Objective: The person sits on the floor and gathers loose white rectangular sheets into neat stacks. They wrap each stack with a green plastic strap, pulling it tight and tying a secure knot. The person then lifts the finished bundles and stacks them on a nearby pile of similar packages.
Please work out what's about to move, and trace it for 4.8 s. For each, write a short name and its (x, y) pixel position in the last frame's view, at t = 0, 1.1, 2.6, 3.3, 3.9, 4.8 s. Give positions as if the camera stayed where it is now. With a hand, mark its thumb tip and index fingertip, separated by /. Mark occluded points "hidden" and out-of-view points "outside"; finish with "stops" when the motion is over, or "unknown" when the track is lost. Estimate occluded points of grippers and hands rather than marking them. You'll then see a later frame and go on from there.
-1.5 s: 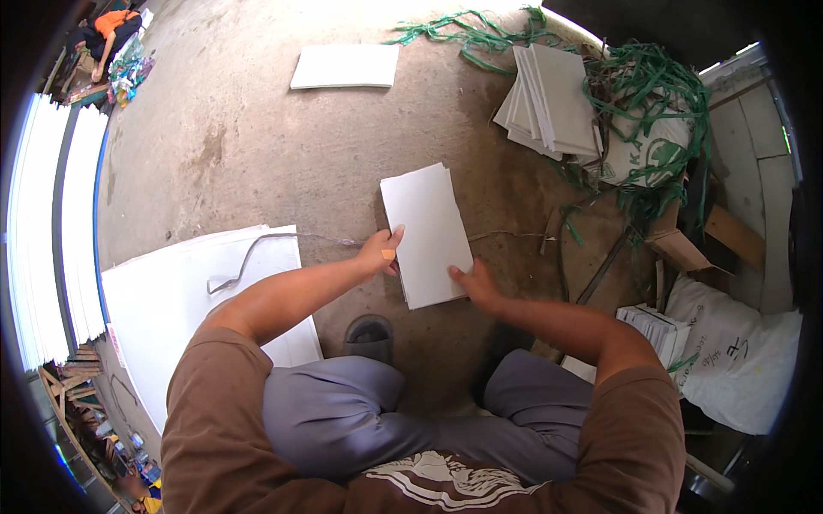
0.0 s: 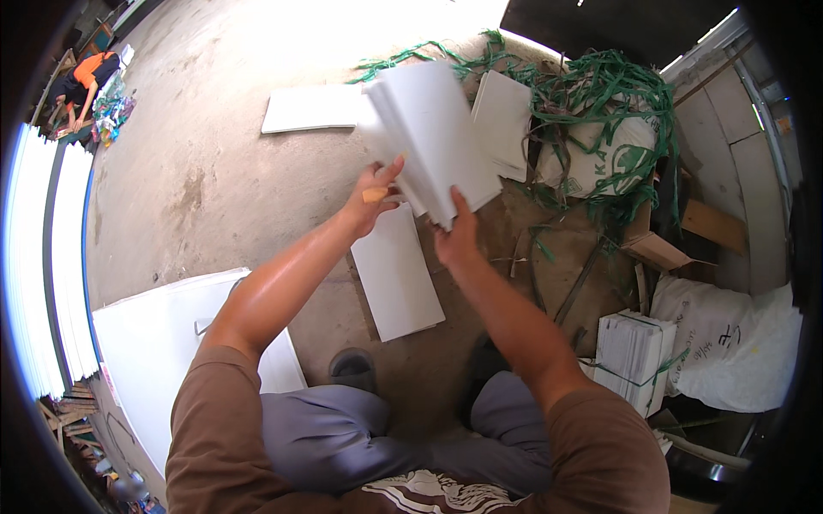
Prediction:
bunch of white sheets: (432, 139) (391, 263) (392, 275) (392, 275) hidden hidden
bunch of white sheets: (503, 121) (503, 121) (499, 117) (353, 129) (401, 263) (396, 280)
bunch of white sheets: hidden hidden hidden (491, 135) (491, 135) (497, 118)
left hand: (398, 164)/(385, 167) (378, 256)/(364, 260) (356, 195)/(338, 196) (353, 131)/(365, 137) (389, 276)/(353, 257) (350, 235)/(332, 231)
right hand: (455, 186)/(451, 184) (397, 251)/(415, 237) (472, 157)/(489, 131) (374, 210)/(379, 162) (411, 235)/(422, 220) (486, 164)/(469, 145)

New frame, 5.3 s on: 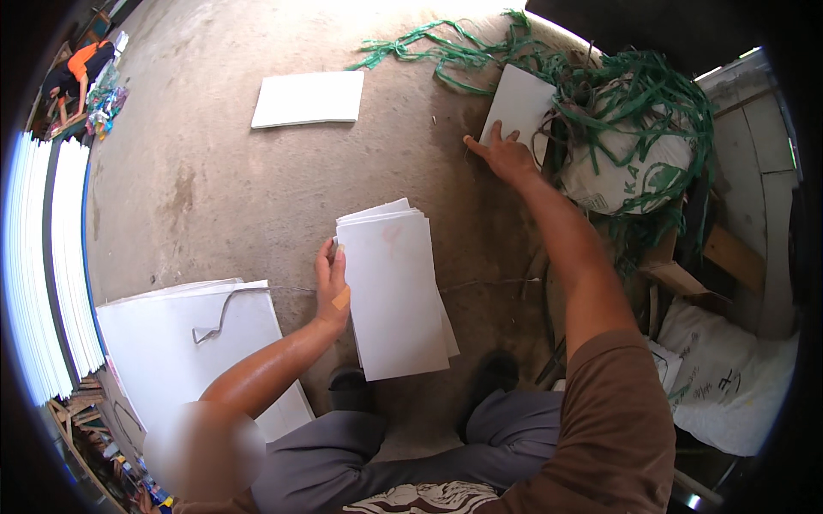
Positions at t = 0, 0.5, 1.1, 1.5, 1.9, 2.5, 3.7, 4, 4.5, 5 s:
bunch of white sheets: (519, 113) (546, 149) (420, 201) (387, 301) (391, 301) (383, 303) (383, 303) (383, 303) (383, 303) hidden
bunch of smudged white sheets: (309, 99) (309, 99) (309, 99) (309, 99) (309, 99) (309, 99) (325, 88) (320, 97) (360, 255) (390, 290)
left hand: (336, 252)/(332, 240) (432, 130)/(443, 142) (365, 194)/(402, 181) (315, 277)/(323, 246) (326, 270)/(369, 256) (307, 263)/(350, 251) (269, 250)/(298, 254) (278, 207)/(291, 195) (328, 271)/(332, 234) (338, 281)/(323, 252)
right hand: (494, 148)/(470, 134) (468, 191)/(475, 164) (463, 190)/(481, 156) (433, 304)/(458, 271) (434, 237)/(417, 246) (443, 219)/(447, 219) (386, 120)/(394, 114) (380, 160)/(392, 151) (398, 215)/(419, 167) (420, 268)/(433, 236)

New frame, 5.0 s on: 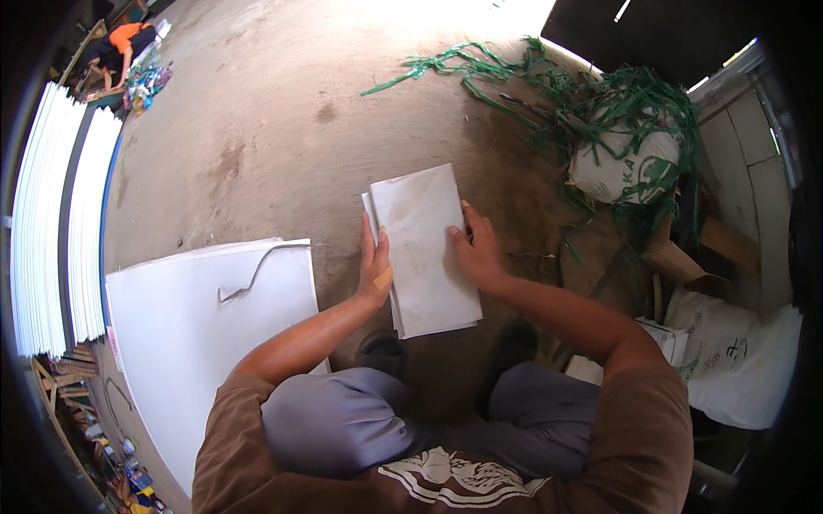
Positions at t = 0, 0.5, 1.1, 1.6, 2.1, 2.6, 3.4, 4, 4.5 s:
bunch of smudged white sheets: (426, 249) (418, 254) (409, 258) (411, 253) (415, 251) (422, 250) stops
gray plastic strap: (315, 245) (315, 245) (315, 245) (315, 245) (315, 245) (305, 257) (359, 256) (357, 254) (354, 263)
left hand: (383, 235)/(368, 213) (367, 229)/(405, 223) (339, 229)/(379, 230) (363, 262)/(399, 264) (363, 211)/(402, 216) (355, 279)/(359, 259) (354, 262)/(348, 261) (358, 257)/(353, 257) (350, 265)/(338, 270)
right hand: (454, 230)/(464, 205) (453, 227)/(452, 227) (473, 200)/(449, 214) (460, 257)/(454, 251) (445, 198)/(424, 203) (494, 271)/(495, 256) (574, 232)/(571, 226) (474, 250)/(468, 243) (500, 238)/(501, 236)

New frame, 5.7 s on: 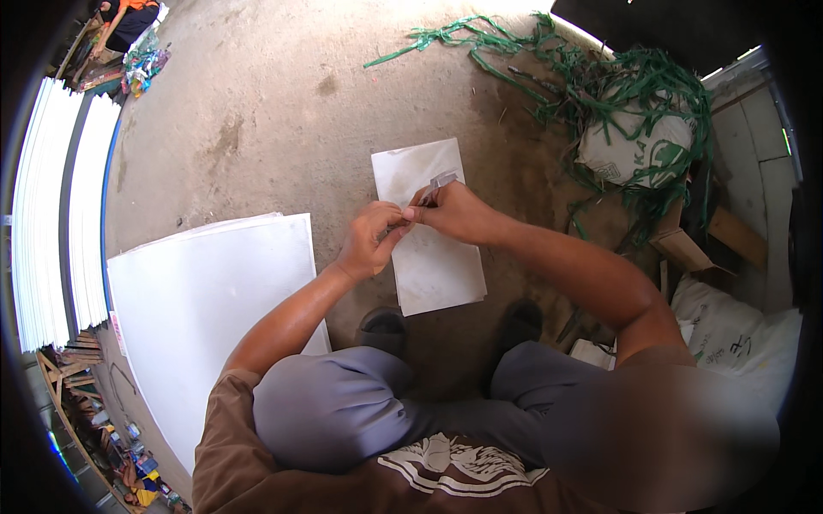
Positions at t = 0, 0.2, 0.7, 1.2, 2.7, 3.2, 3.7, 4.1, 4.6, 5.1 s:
gray plastic strap: (424, 195) (414, 199) (449, 195) (439, 191) (399, 171) (399, 176) (390, 177) (405, 198) (406, 208) (407, 211)
left hand: (405, 226)/(405, 221) (410, 223)/(406, 225) (412, 233)/(410, 230) (420, 216)/(426, 232) (421, 219)/(422, 223) (417, 221)/(420, 220) (402, 210)/(412, 219) (403, 226)/(399, 243) (408, 228)/(404, 236) (408, 228)/(404, 236)
right hand: (406, 215)/(410, 213) (428, 205)/(435, 184) (385, 220)/(378, 199) (519, 149)/(508, 141) (432, 214)/(440, 207) (442, 219)/(448, 209) (443, 165)/(442, 192) (459, 175)/(469, 199) (456, 229)/(464, 228) (450, 230)/(435, 218)

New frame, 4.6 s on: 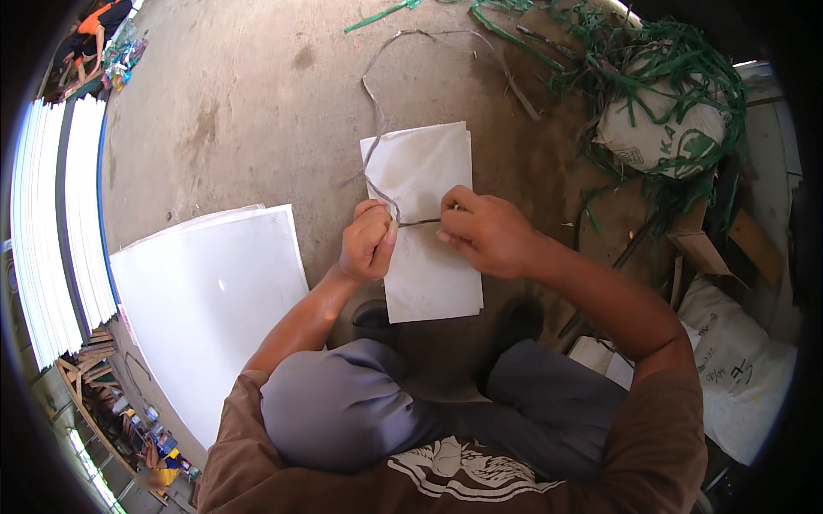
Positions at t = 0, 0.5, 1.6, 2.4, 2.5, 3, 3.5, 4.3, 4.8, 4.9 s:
large stack of white sheets: (423, 224) (423, 224) (423, 224) (435, 221) (436, 222) (444, 228) (459, 226) (474, 220) (474, 214) (496, 199)
gray plastic strap: (392, 206) (393, 207) (391, 228) (432, 196) (432, 201) (440, 213) (461, 209) (500, 204) (505, 196) (515, 179)
left hand: (394, 228)/(390, 237) (394, 228)/(391, 236) (357, 168)/(334, 145) (445, 120)/(428, 107) (449, 123)/(431, 117) (424, 131)/(410, 148) (420, 130)/(409, 145) (384, 159)/(399, 156) (436, 242)/(454, 228) (462, 230)/(482, 219)
right hand: (447, 235)/(457, 233) (443, 231)/(425, 217) (458, 248)/(439, 228) (459, 254)/(444, 230) (457, 256)/(447, 229) (464, 261)/(467, 235) (493, 243)/(491, 229) (527, 222)/(526, 208) (535, 209)/(534, 198) (557, 193)/(557, 184)

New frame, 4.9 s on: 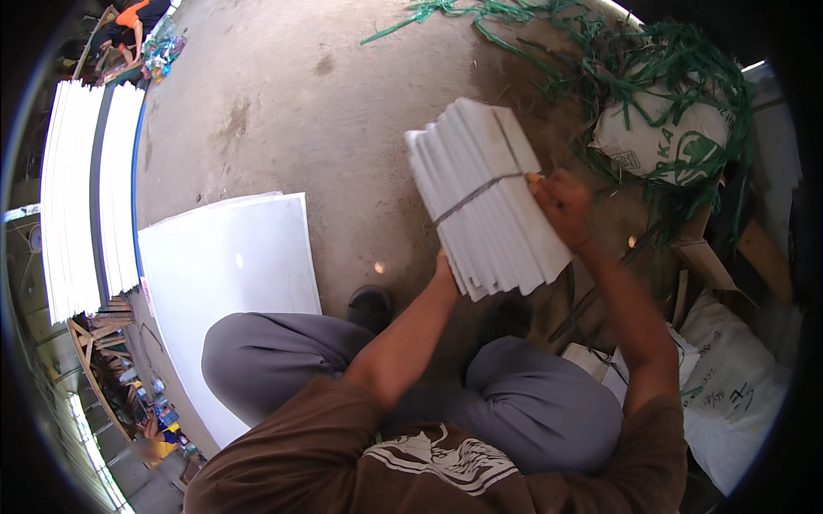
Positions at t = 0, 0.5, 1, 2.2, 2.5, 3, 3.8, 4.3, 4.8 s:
large stack of white sheets: (486, 197) (425, 116) (384, 140) (395, 165) (399, 153) (400, 172) (453, 160) stops
gray plastic strap: (503, 177) (403, 64) (367, 112) (413, 183) (389, 146) (405, 162) (394, 171) (379, 179) (371, 138)
left hand: (456, 226)/(478, 218) (425, 132)/(445, 115) (414, 172)/(423, 168) (411, 174)/(397, 187) (390, 139)/(375, 157) (394, 155)/(409, 147) (456, 148)/(456, 150) (453, 148)/(455, 123) (452, 137)/(457, 124)
right hand: (533, 187)/(534, 179) (428, 71)/(428, 46) (377, 116)/(384, 114) (396, 165)/(401, 162) (396, 165)/(402, 158) (423, 167)/(414, 164) (429, 138)/(443, 134) (405, 117)/(418, 119) (405, 108)/(419, 81)

